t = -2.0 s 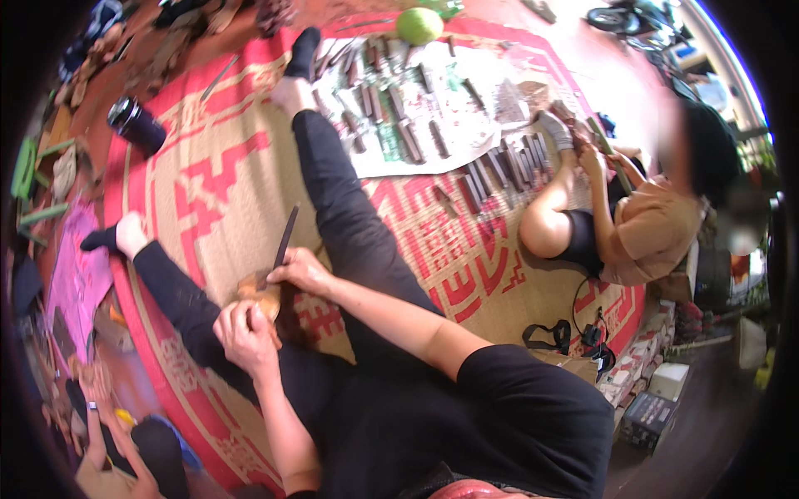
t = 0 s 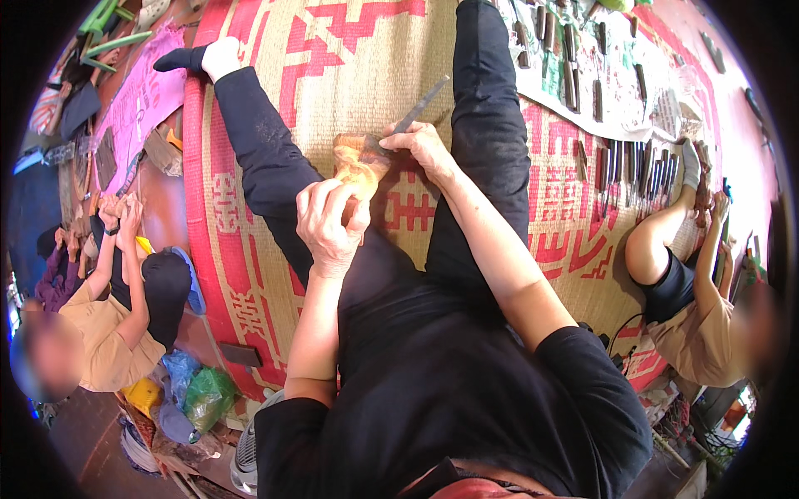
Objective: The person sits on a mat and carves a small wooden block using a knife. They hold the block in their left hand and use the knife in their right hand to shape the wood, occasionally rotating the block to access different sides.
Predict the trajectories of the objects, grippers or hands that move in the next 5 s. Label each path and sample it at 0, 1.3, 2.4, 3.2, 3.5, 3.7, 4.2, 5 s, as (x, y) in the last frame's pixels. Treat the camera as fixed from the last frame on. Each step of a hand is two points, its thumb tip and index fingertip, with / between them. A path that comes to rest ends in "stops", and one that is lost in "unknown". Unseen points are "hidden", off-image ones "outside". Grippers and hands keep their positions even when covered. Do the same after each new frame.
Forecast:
carved wooden statuette: (357, 171) (354, 175) (348, 173) (347, 173) (352, 178) (362, 192) (373, 198) (369, 202)
left hand: (366, 197)/(352, 192) (342, 203)/(335, 201) (321, 190)/(320, 190) (314, 185)/(316, 188) (345, 208)/(335, 203) (390, 245)/(369, 226) (385, 202)/(383, 171) (371, 190)/(392, 163)

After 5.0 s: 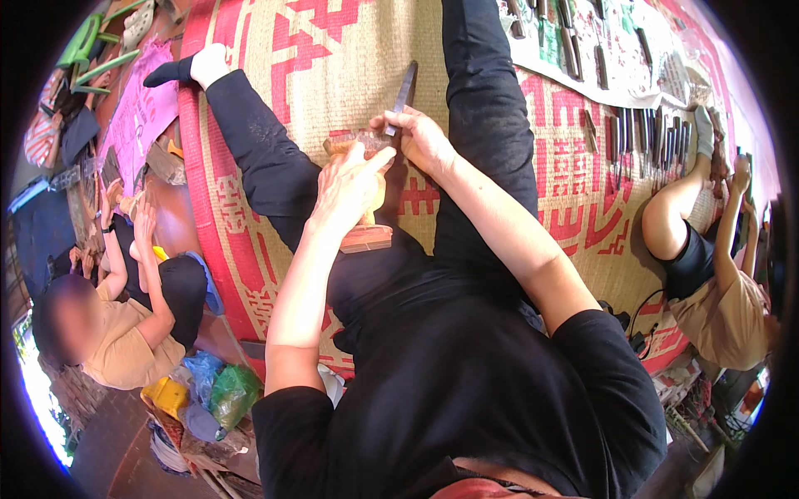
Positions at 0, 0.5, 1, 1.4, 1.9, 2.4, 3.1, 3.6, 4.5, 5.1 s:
left hand: (370, 178)/(388, 149) (357, 180)/(366, 152) (350, 181)/(360, 156) (355, 176)/(364, 149) (347, 185)/(357, 163) (353, 179)/(365, 153) (361, 175)/(372, 147) (356, 178)/(365, 149) (363, 176)/(368, 147) (351, 180)/(356, 154)

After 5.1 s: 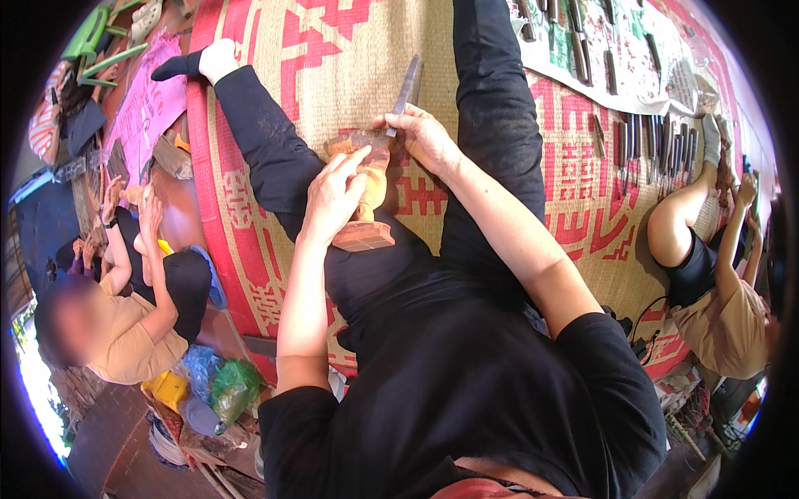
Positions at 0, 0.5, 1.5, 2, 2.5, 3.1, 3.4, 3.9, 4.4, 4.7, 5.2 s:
carved wooden statuette: (370, 188) (373, 189) (378, 192) (378, 192) (378, 192) (382, 188) (379, 195) (360, 163) (356, 157) (347, 160) (343, 153)
flat steel carving knife: (403, 95) (404, 84) (353, 113) (398, 111) (412, 111) (422, 103) (418, 103) (418, 107) (416, 100) stops
left hand: (360, 178)/(365, 152) (338, 187)/(331, 166) (295, 109)/(303, 109) (357, 141)/(356, 144) (331, 167)/(334, 162) (387, 180)/(348, 148) (372, 181)/(361, 161) (296, 178)/(324, 156) (384, 150)/(354, 137) (346, 154)/(340, 139) (340, 143)/(348, 135)
right hand: (389, 116)/(382, 116) (387, 121)/(386, 120) (390, 119)/(399, 120) (407, 100)/(401, 105) (401, 113)/(402, 114) (404, 109)/(407, 108) (398, 114)/(401, 113) (399, 110)/(399, 113) (396, 105)/(393, 109) (397, 112)/(399, 111) (392, 120)/(394, 117)

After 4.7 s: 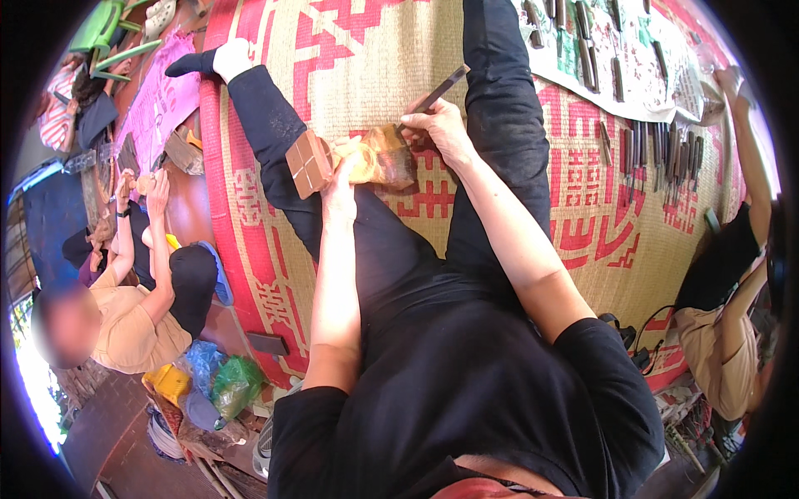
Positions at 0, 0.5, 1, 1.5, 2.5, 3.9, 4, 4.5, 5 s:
left hand: (356, 156)/(350, 140) (350, 144)/(358, 137) (346, 142)/(352, 136) (346, 142)/(351, 135) stops
right hand: (407, 116)/(409, 114) (401, 123)/(404, 120) (404, 120)/(405, 120) (405, 119)/(406, 117) (404, 121)/(403, 116) (393, 136)/(395, 132) (395, 136)/(396, 132) (396, 140)/(395, 132) (396, 132)/(394, 125)

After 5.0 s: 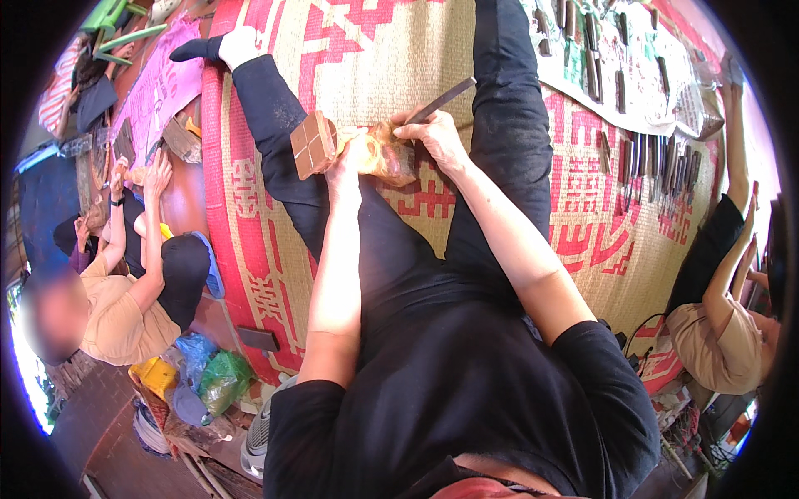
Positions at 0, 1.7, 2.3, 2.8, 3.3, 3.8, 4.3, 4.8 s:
carved wooden statuette: (357, 151) (373, 159) (370, 161) (372, 160) (370, 160) stops
left hand: (355, 142)/(363, 132) (394, 154)/(375, 138) (393, 155)/(375, 139) (396, 156)/(376, 138) (362, 156)/(372, 139) (358, 157)/(369, 141) (388, 153)/(370, 136) (384, 157)/(371, 144)
right hand: (402, 130)/(399, 123) (404, 119)/(407, 117) (407, 118)/(411, 115) (402, 123)/(405, 120) (404, 119)/(408, 116) (413, 111)/(415, 109) (404, 120)/(408, 120) (404, 120)/(408, 118)

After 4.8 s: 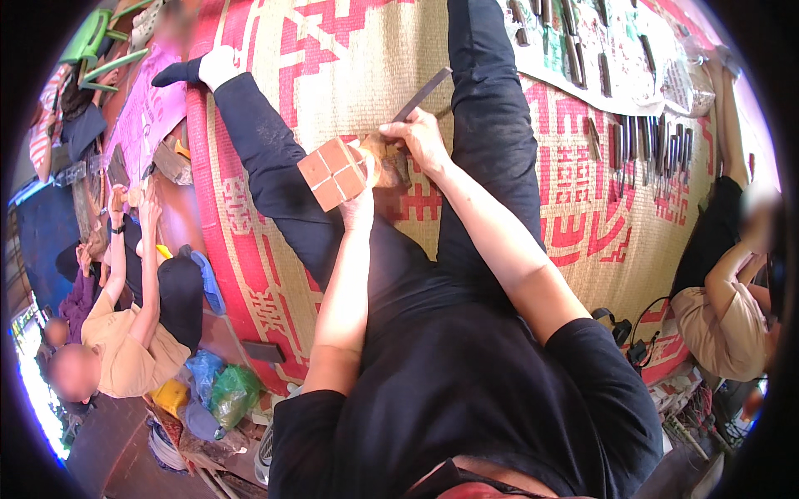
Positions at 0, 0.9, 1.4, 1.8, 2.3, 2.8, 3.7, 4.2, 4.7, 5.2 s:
left hand: (370, 163)/(356, 151) (360, 157)/(354, 148) (358, 158)/(351, 149) (351, 158)/(353, 148) (348, 158)/(352, 147) (354, 158)/(353, 147) (371, 159)/(356, 147) (378, 160)/(362, 145) stops
right hand: (386, 125)/(390, 123) (384, 122)/(384, 118) (386, 126)/(386, 118) (386, 125)/(385, 118) (379, 136)/(375, 130) (381, 127)/(381, 120) (388, 117)/(390, 116) (378, 126)/(380, 123) (389, 120)/(391, 116) (388, 118)/(388, 115)

